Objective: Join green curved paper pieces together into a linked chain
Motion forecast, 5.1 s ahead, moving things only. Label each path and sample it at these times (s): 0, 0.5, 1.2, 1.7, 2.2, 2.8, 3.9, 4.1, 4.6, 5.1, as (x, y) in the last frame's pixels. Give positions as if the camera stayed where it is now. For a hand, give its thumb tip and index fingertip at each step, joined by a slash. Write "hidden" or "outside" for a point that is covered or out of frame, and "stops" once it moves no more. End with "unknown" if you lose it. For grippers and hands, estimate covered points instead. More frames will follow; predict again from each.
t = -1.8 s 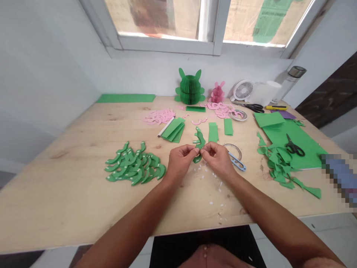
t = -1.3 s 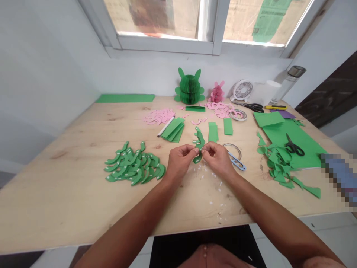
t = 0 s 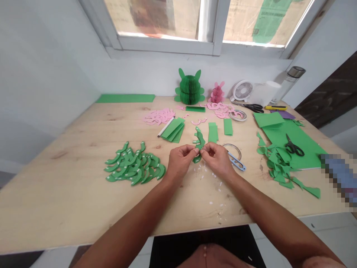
left hand: (201, 150)/(199, 152) (201, 150)/(200, 152) (201, 150)/(200, 152) (199, 149)/(199, 151) (199, 150)/(201, 153) (199, 149)/(198, 151) (199, 149)/(198, 152) (197, 147)/(196, 150) (191, 143)/(191, 147) (194, 144)/(193, 145)
right hand: (202, 152)/(203, 155) (203, 152)/(203, 156) (203, 152)/(203, 155) (202, 152)/(201, 153) (203, 152)/(202, 155) (202, 151)/(201, 153) (209, 148)/(204, 147) (210, 150)/(203, 150) (206, 153)/(201, 153) (202, 148)/(204, 151)

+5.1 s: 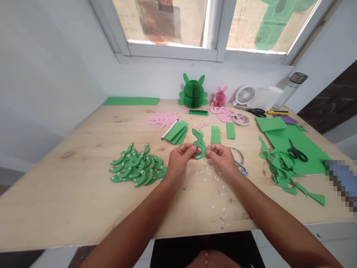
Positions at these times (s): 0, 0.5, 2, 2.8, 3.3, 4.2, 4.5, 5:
green curved paper chain: (200, 144) (204, 140) (202, 140) (199, 140) (201, 140) (201, 140) (197, 137) (197, 136)
left hand: (198, 147)/(197, 148) (203, 154)/(203, 148) (203, 150)/(201, 151) (201, 151)/(200, 152) (202, 153)/(203, 154) (202, 153)/(202, 153) (199, 150)/(199, 151) (200, 149)/(199, 151)
right hand: (205, 151)/(207, 154) (209, 147)/(211, 150) (208, 150)/(209, 148) (211, 148)/(211, 146) (205, 155)/(205, 156) (206, 153)/(205, 155) (209, 151)/(209, 152) (210, 150)/(207, 151)

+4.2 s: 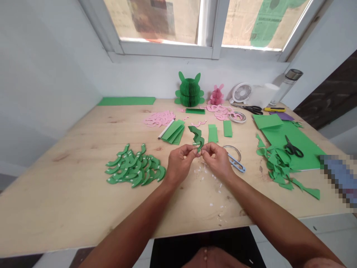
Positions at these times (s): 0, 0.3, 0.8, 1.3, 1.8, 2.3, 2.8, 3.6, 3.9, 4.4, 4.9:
green curved paper piece: hidden hidden hidden hidden hidden hidden hidden hidden (121, 159) (116, 154) (105, 149)
left hand: (198, 151)/(199, 152) (196, 149)/(195, 150) (196, 148)/(196, 149) (197, 150)/(198, 152) (197, 150)/(198, 152) (199, 151)/(201, 151) (202, 153)/(201, 156) (154, 138)/(156, 139) (115, 165)/(115, 161) (110, 165)/(109, 164) (108, 159)/(104, 159)
right hand: (203, 152)/(202, 154) (206, 149)/(206, 151) (207, 148)/(204, 150) (206, 146)/(204, 149) (210, 140)/(205, 147) (206, 145)/(206, 147) (207, 144)/(205, 145) (208, 143)/(207, 145) (207, 145)/(205, 146) (205, 147)/(203, 150) (205, 148)/(203, 150)

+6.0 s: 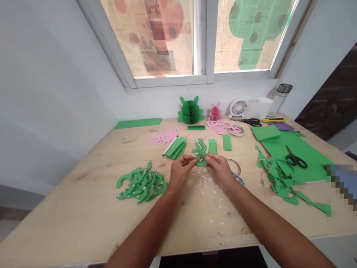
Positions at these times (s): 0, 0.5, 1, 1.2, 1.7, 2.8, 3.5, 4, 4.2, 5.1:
green curved paper chain: (202, 151) (198, 156) (200, 154) (199, 157) (197, 157) stops
green curved paper piece: (198, 153) (196, 157) stops
left hand: (198, 161)/(195, 160) (191, 157)/(192, 158) (189, 157)/(188, 159) (194, 160)/(193, 161) (193, 159)/(192, 160) stops
right hand: (205, 158)/(203, 158) (202, 161)/(200, 162) (203, 159)/(201, 160) (202, 160)/(200, 160) (201, 162)/(198, 161) (199, 163)/(196, 161) stops

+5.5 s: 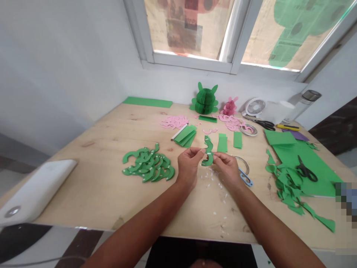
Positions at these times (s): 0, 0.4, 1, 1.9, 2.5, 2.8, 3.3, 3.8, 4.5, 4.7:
left hand: (206, 149)/(203, 152) (206, 149)/(203, 152) (206, 150)/(202, 152) (211, 153)/(209, 143) (210, 155)/(211, 149) (210, 156)/(212, 150) (211, 157)/(212, 148) (213, 156)/(210, 151) stops
right hand: (212, 157)/(207, 154) (212, 157)/(207, 154) (210, 158)/(207, 156) (218, 154)/(216, 154) (217, 156)/(216, 155) (214, 156)/(212, 154) (211, 157)/(211, 157) (213, 158)/(210, 153) stops

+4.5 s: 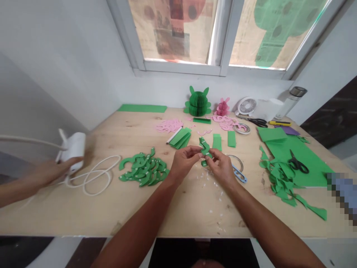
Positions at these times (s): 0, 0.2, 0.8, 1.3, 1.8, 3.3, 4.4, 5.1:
left hand: (205, 155)/(203, 151) (205, 155)/(203, 151) (204, 154)/(203, 155) (205, 157)/(204, 159) (206, 161)/(205, 164) (204, 157)/(202, 159) (206, 159)/(205, 154) (205, 158)/(205, 152)

